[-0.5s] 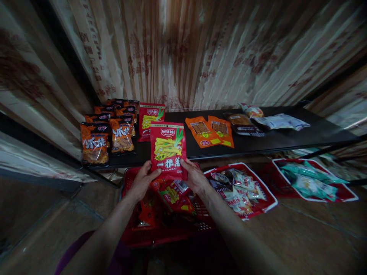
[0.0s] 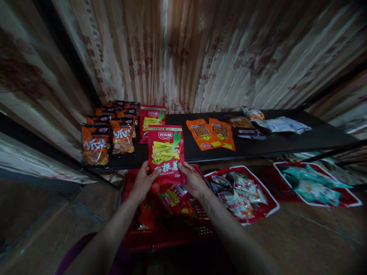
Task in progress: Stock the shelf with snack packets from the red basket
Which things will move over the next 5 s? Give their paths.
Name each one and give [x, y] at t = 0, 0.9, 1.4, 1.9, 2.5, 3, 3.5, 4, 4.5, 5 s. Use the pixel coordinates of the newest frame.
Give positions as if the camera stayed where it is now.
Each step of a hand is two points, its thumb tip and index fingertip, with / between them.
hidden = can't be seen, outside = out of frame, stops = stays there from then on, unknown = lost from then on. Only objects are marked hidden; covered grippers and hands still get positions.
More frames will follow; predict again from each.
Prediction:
red snack packet with green onion picture: [166, 154] [168, 155] [168, 156] [165, 159] [165, 160] [162, 161] [165, 161] [173, 155] [174, 154] [168, 161]
left hand: [161, 168]/[156, 162] [160, 169]/[157, 165] [158, 168]/[157, 164] [154, 164]/[156, 164] [153, 164]/[155, 161] [150, 161]/[152, 158] [149, 160]/[151, 158] [151, 164]/[154, 159] [156, 171]/[161, 164] [166, 177]/[166, 164]
right hand: [178, 164]/[175, 161] [179, 165]/[177, 160] [180, 163]/[178, 162] [177, 165]/[175, 163] [178, 164]/[175, 163] [176, 165]/[172, 164] [178, 164]/[175, 163] [185, 159]/[182, 157] [185, 159]/[181, 157] [176, 171]/[170, 164]

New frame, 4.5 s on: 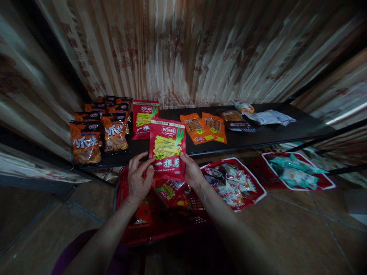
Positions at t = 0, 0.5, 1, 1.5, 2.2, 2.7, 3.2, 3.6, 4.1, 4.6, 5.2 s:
red snack packet with green onion picture: [167, 149] [162, 156] [153, 160] [156, 159] [150, 162] [156, 170] [164, 170] [170, 164] [153, 146] [152, 144] [166, 144]
left hand: [150, 166]/[155, 159] [160, 172]/[160, 158] [149, 166]/[150, 162] [148, 165]/[152, 161] [133, 152]/[138, 151] [142, 157]/[146, 158] [151, 164]/[152, 162] [159, 174]/[161, 171] [145, 158]/[146, 156] [145, 158]/[148, 155] [158, 175]/[163, 162]
right hand: [179, 153]/[175, 151] [170, 165]/[164, 158] [164, 177]/[156, 166] [171, 160]/[163, 162] [165, 165]/[158, 169] [172, 158]/[166, 157] [178, 153]/[174, 153] [183, 149]/[180, 150] [173, 163]/[169, 155] [172, 160]/[171, 152] [162, 181]/[167, 152]

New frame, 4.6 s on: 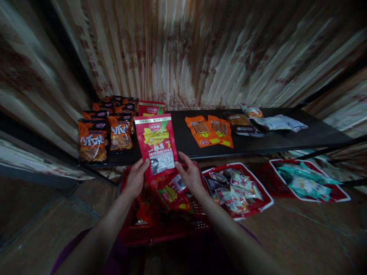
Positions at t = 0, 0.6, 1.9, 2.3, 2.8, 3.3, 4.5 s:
red snack packet with green onion picture: [157, 145] [172, 146] [167, 146] [170, 145] [167, 133] [152, 124] [150, 128]
left hand: [149, 159]/[152, 156] [162, 177]/[167, 163] [157, 164]/[153, 165] [156, 162]/[153, 156] [152, 156]/[151, 145] [142, 151]/[142, 142] [145, 158]/[151, 151]
right hand: [176, 162]/[176, 154] [166, 183]/[172, 154] [176, 165]/[175, 155] [176, 160]/[176, 152] [171, 147]/[173, 142] [156, 135]/[159, 130] [172, 172]/[170, 177]

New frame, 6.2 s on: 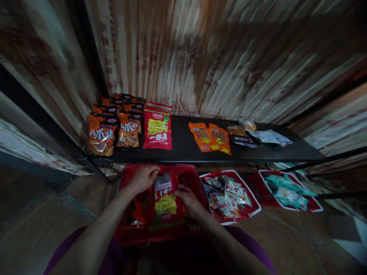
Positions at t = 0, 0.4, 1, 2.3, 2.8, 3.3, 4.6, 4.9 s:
red snack packet with green onion picture: [165, 197] [173, 196] [177, 165] [179, 150] [177, 145] [173, 146] [163, 159] [160, 167]
left hand: [158, 171]/[162, 171] [155, 161]/[156, 157] [153, 169]/[151, 161] [165, 169]/[162, 169] [165, 168]/[161, 167] [159, 159]/[158, 156] [147, 151]/[145, 149] [143, 149]/[144, 149]
right hand: [174, 192]/[174, 191] [187, 188]/[185, 181] [196, 162]/[186, 165] [196, 156]/[190, 154] [194, 161]/[190, 153] [190, 166]/[186, 155] [185, 172]/[178, 160] [184, 176]/[175, 165]

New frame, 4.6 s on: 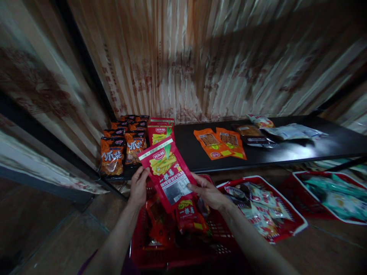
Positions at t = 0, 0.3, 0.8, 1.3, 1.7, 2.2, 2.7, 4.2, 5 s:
red snack packet with green onion picture: [167, 173] [166, 182] [171, 167] [179, 182] [187, 190] [174, 172] [168, 167] [183, 169] [181, 173]
left hand: [150, 168]/[149, 166] [146, 167]/[148, 165] [159, 175]/[161, 171] [174, 194]/[176, 189] [181, 202]/[181, 198] [171, 186]/[172, 182] [162, 176]/[162, 173] [181, 191]/[180, 174] [167, 178]/[168, 176]
right hand: [189, 186]/[182, 174] [189, 191]/[180, 179] [190, 183]/[185, 171] [199, 169]/[195, 163] [202, 167]/[200, 167] [193, 174]/[191, 172] [191, 178]/[187, 174] [188, 196]/[183, 173] [192, 175]/[185, 176]

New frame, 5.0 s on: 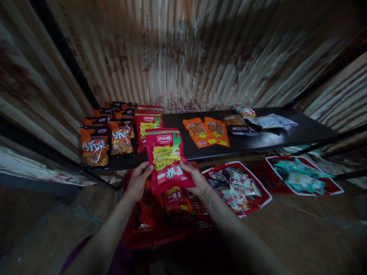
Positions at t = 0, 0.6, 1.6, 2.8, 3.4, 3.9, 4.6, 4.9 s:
red snack packet with green onion picture: [168, 161] [162, 155] [168, 151] [166, 150] [159, 158] [163, 167] [169, 172] [173, 168]
left hand: [154, 166]/[155, 164] [149, 163]/[149, 162] [162, 174]/[161, 164] [162, 174]/[162, 166] [142, 160]/[142, 159] [147, 163]/[147, 166] [153, 169]/[152, 172] [160, 172]/[160, 173]
right hand: [179, 162]/[173, 164] [175, 171]/[172, 162] [178, 164]/[177, 159] [177, 167]/[175, 157] [172, 174]/[169, 164] [177, 160]/[174, 157] [183, 156]/[181, 155] [187, 154]/[184, 152]

